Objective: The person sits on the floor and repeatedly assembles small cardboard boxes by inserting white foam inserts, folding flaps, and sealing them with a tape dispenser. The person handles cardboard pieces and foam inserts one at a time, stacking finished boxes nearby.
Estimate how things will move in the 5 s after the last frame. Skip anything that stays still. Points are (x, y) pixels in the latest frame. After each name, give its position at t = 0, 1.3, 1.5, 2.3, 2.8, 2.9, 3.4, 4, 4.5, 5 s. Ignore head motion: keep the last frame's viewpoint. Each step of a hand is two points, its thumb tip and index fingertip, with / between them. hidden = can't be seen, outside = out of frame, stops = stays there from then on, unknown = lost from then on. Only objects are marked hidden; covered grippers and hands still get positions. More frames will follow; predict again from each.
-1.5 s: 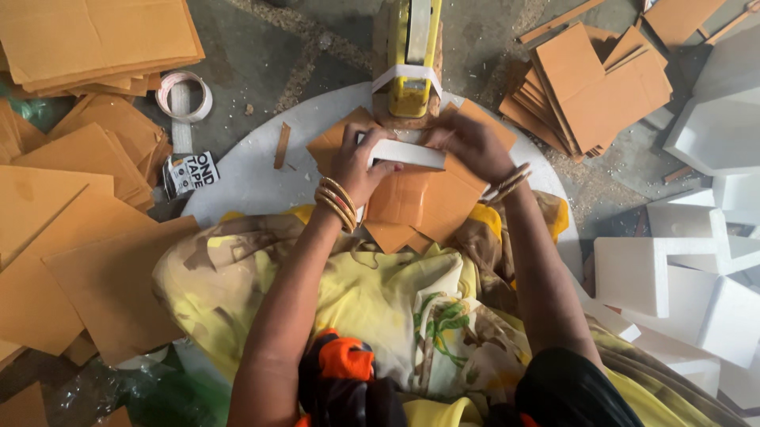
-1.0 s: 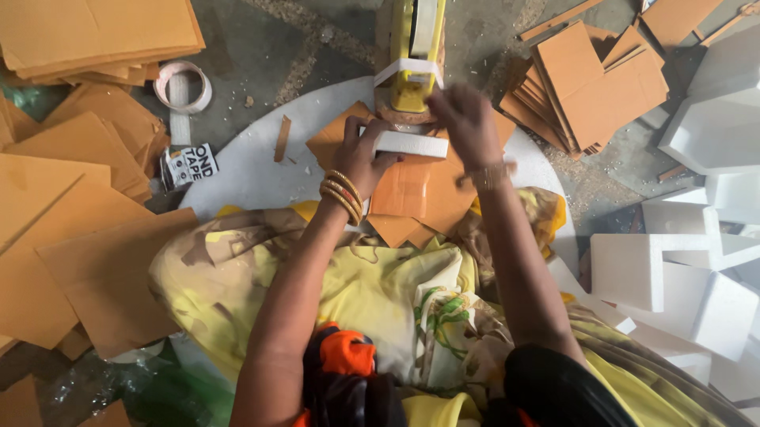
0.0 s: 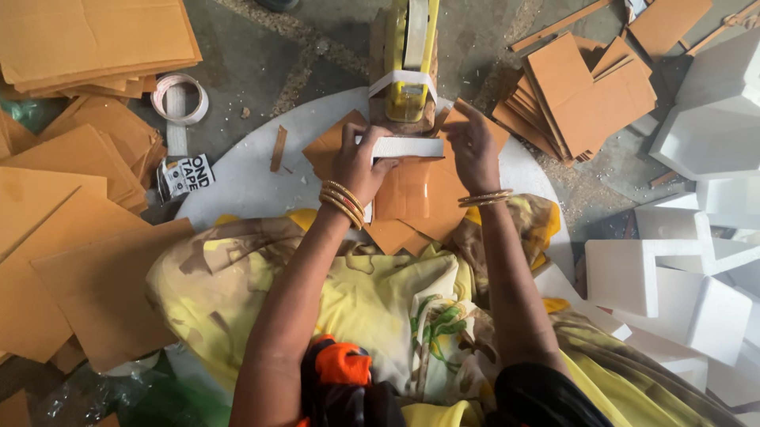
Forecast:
cardboard-covered foam corner box: (403, 176) (395, 176) (388, 173) (401, 181) (407, 180) (412, 177) (413, 174) (421, 173) (420, 170) (424, 198)
left hand: (398, 163)/(387, 136) (382, 196)/(385, 173) (367, 163)/(345, 141) (373, 170)/(363, 153) (383, 165)/(375, 149) (396, 156)/(388, 139) (415, 160)/(396, 135) (415, 174)/(398, 135) (410, 170)/(399, 130) (423, 214)/(417, 168)
right hand: (447, 135)/(452, 106) (434, 142)/(419, 142) (428, 174)/(426, 158) (425, 114)/(429, 102) (427, 129)/(424, 139) (424, 167)/(418, 160) (420, 177)/(437, 137) (433, 122)/(453, 75) (416, 110)/(426, 67) (433, 156)/(430, 114)

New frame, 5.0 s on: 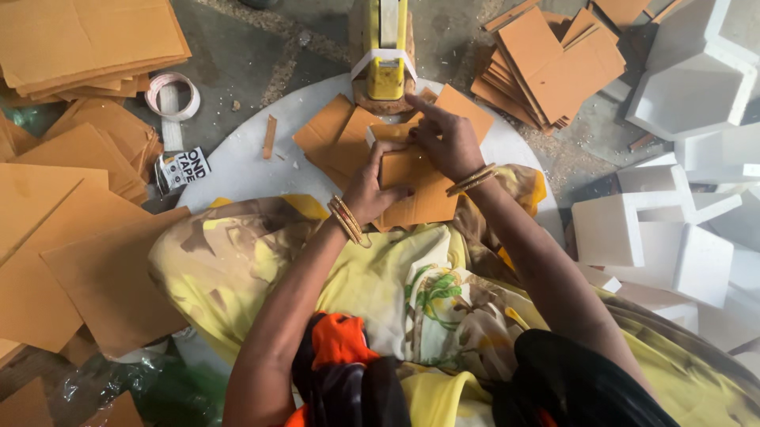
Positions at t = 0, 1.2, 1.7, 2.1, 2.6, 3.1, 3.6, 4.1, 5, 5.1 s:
cardboard-covered foam corner box: (412, 176) (417, 181) (410, 191) hidden hidden hidden hidden hidden hidden hidden
white foam corner insert: (613, 228) (613, 228) (613, 228) (613, 228) (613, 228) (613, 228) (587, 148) (425, 175) (427, 160) (418, 161)
L-shaped brown cardboard sheet: (457, 125) (457, 125) (457, 125) (457, 125) (457, 125) (457, 125) (431, 154) (390, 136) (383, 136) (382, 137)
left hand: (412, 191)/(403, 147) (404, 213)/(403, 161) (359, 206)/(370, 135) (351, 189)/(350, 147) (351, 191)/(341, 145) (337, 199)/(330, 153) (352, 176)/(342, 134) (328, 140)/(318, 132) stops
right hand: (417, 135)/(411, 94) (425, 173)/(437, 120) (422, 167)/(417, 166) outside (619, 155)/(667, 135) (642, 198)/(640, 180) (614, 164)/(638, 143) (444, 162)/(448, 134) (454, 153)/(464, 128) (444, 153)/(454, 130)

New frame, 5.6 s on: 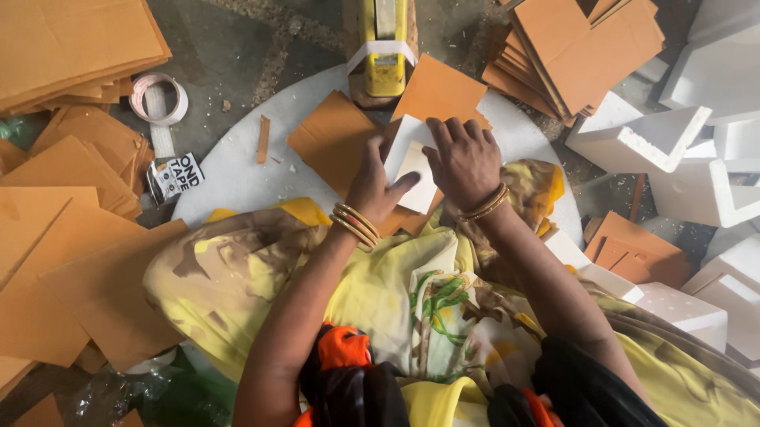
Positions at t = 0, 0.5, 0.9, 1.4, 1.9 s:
white foam corner insert: (413, 164) (416, 160) (388, 177) stops
L-shaped brown cardboard sheet: (422, 130) (438, 142) stops
L-shaped brown cardboard sheet: (588, 50) (588, 50) (588, 50) (581, 42) (669, 27)
left hand: (413, 178)/(385, 140) (385, 172)/(372, 132) (385, 163)/(366, 113) (384, 166)/(369, 133) (384, 161)/(369, 129)
right hand: (423, 154)/(430, 122) (447, 116)/(451, 109) (412, 175)/(414, 145) (534, 90)/(568, 28) (721, 28)/(726, 16)

